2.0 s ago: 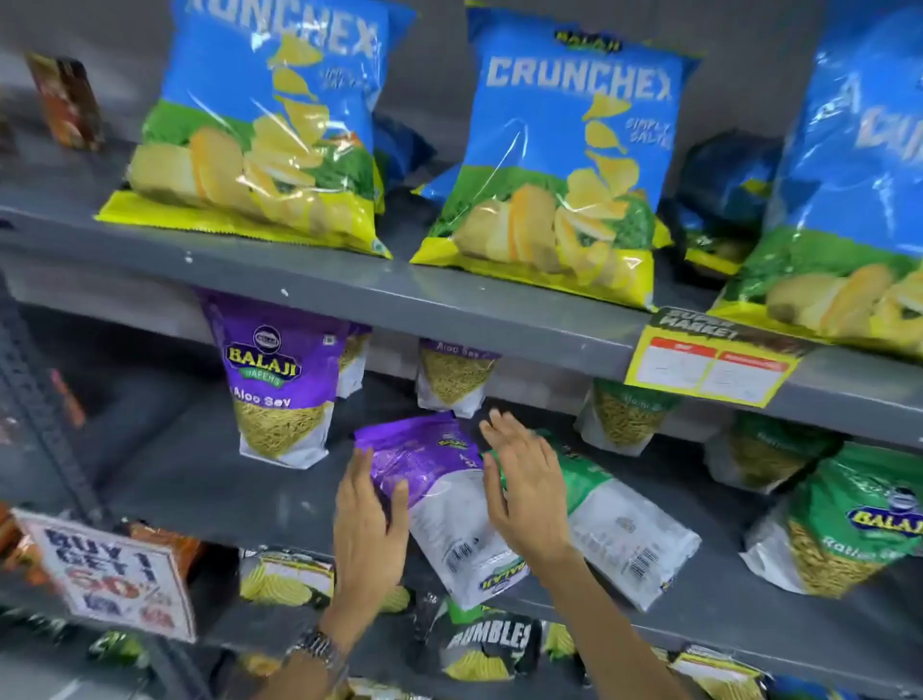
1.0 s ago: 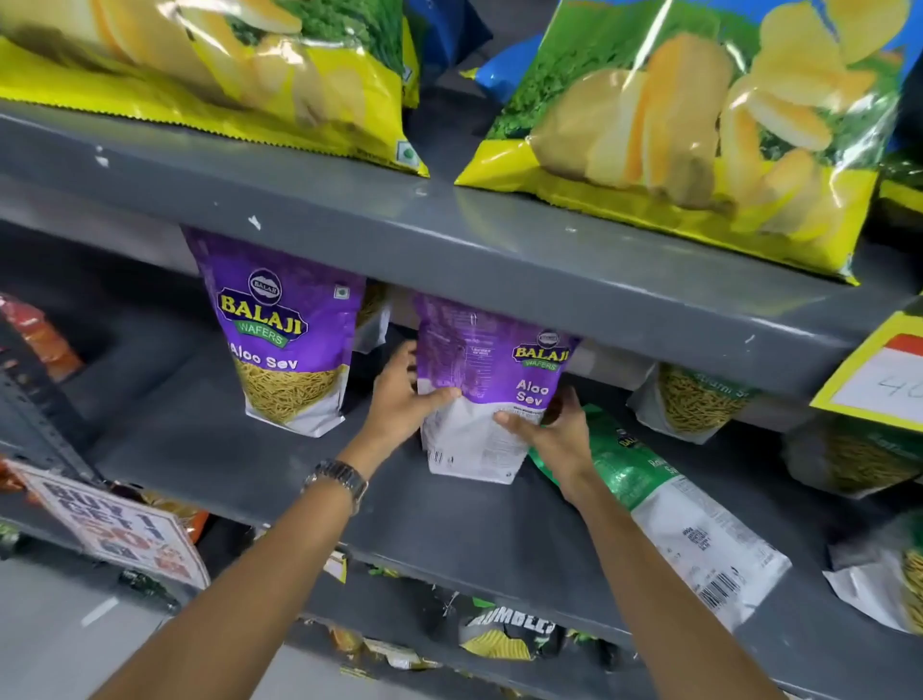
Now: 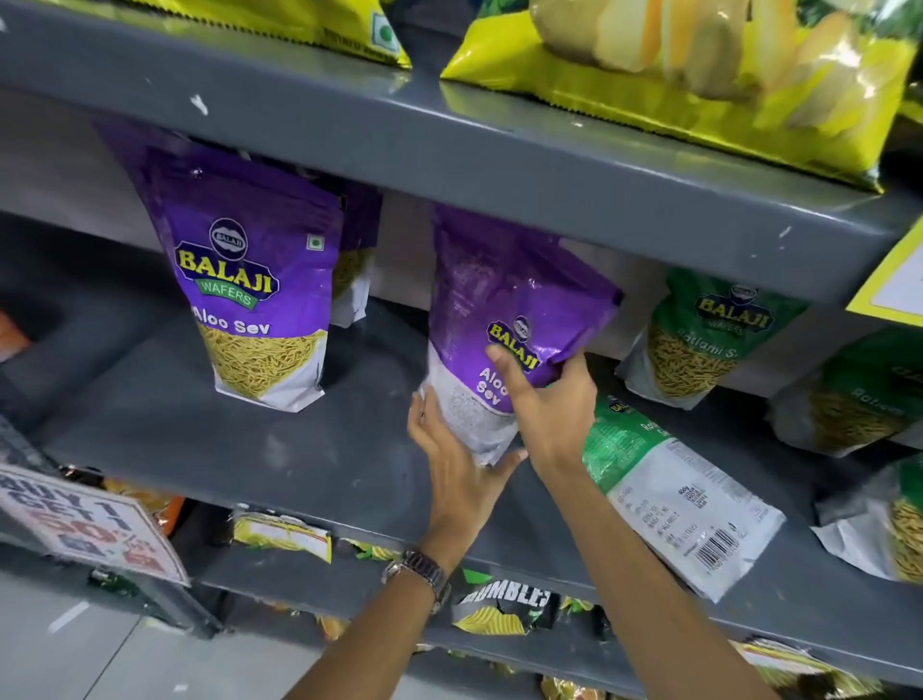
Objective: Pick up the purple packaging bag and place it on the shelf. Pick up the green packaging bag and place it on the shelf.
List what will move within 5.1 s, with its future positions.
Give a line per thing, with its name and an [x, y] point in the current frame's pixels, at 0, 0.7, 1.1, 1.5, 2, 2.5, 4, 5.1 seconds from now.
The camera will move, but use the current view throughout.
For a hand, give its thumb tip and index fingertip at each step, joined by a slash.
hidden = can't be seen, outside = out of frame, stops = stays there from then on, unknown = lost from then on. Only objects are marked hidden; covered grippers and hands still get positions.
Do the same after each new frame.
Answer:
purple Balaji Aloo Sev bag: [502, 339] [475, 346] [471, 347] [481, 339] [475, 348] stops
green Balaji Ratlami Sev bag: [671, 491] [671, 491] [671, 491] [671, 491] [671, 491] [651, 476] [825, 439] [780, 435]
left hand: [534, 448]/[433, 385] [432, 419]/[423, 368] [408, 392]/[396, 349] [456, 405]/[427, 345] [479, 463]/[456, 430] [649, 482]/[614, 478] [807, 549]/[739, 461] [713, 477]/[682, 426]
right hand: [487, 346]/[530, 347] [510, 351]/[535, 307] [507, 365]/[533, 337] [499, 359]/[540, 337] [642, 396]/[684, 386] [689, 456]/[681, 461] [859, 422]/[881, 399] [843, 437]/[854, 397]

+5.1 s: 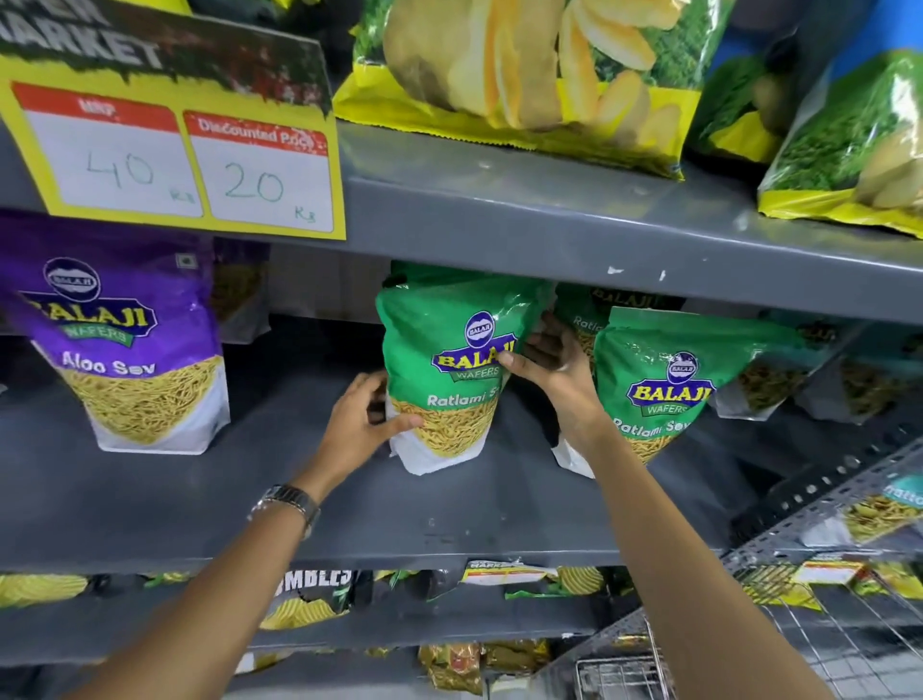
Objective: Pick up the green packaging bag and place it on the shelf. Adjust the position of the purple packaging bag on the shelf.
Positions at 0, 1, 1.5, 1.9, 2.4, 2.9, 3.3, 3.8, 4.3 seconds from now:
green Balaji Ratlami Sev bag: [454, 368] [459, 368] [457, 365] [457, 365] [457, 365] [457, 365] [460, 362] [474, 396] [481, 430]
green Balaji Ratlami Sev bag: [663, 390] [663, 390] [663, 390] [655, 409] [679, 447] [687, 459] stops
left hand: [419, 421]/[401, 377] [432, 408]/[389, 362] [589, 418]/[563, 396] [590, 420]/[588, 419] [611, 466]/[615, 472] [515, 500]/[496, 461] [396, 395]/[404, 379] [393, 429]/[405, 426] [395, 468]/[404, 455]
right hand: [494, 359]/[527, 322] [499, 371]/[532, 342] [694, 428]/[699, 410] [691, 424]/[683, 411] [728, 471]/[709, 456] [645, 523]/[649, 512] [515, 404]/[506, 386] [523, 440]/[503, 432] [536, 463]/[522, 449]

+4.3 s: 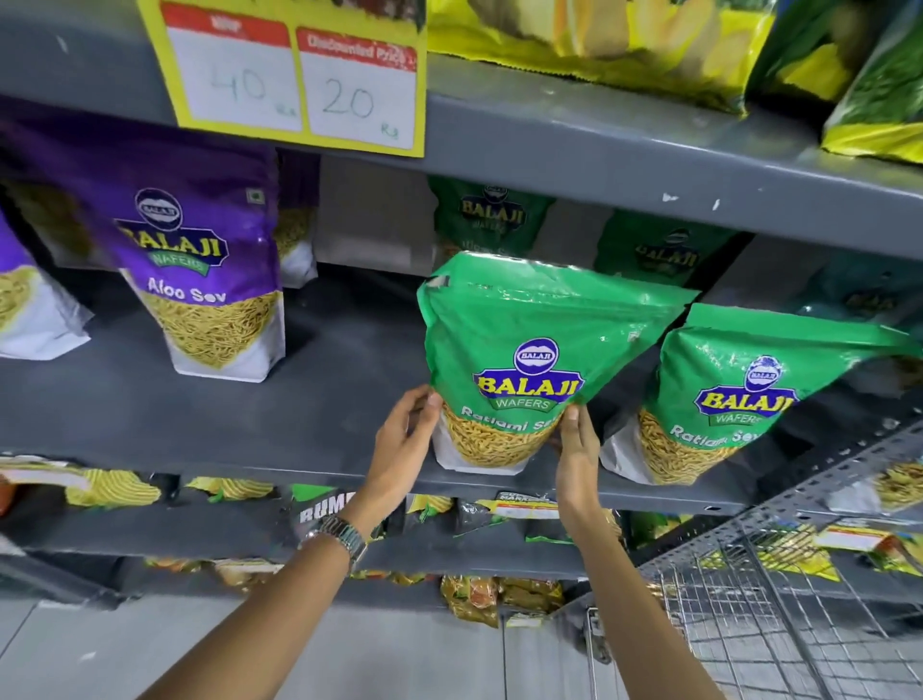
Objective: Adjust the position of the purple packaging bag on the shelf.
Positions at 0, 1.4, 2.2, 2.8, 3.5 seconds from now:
purple Balaji Aloo Sev bag: [185, 253] [177, 287] [114, 301] stops
green Balaji Ratlami Sev bag: [522, 368] [422, 380] stops
purple Balaji Aloo Sev bag: [29, 296] [29, 296] [29, 296] outside outside
left hand: [439, 400]/[446, 392] [97, 319]/[153, 343] outside outside outside
right hand: [569, 408]/[556, 397] [277, 334]/[250, 338] [114, 425]/[122, 416] [12, 253]/[37, 247] outside

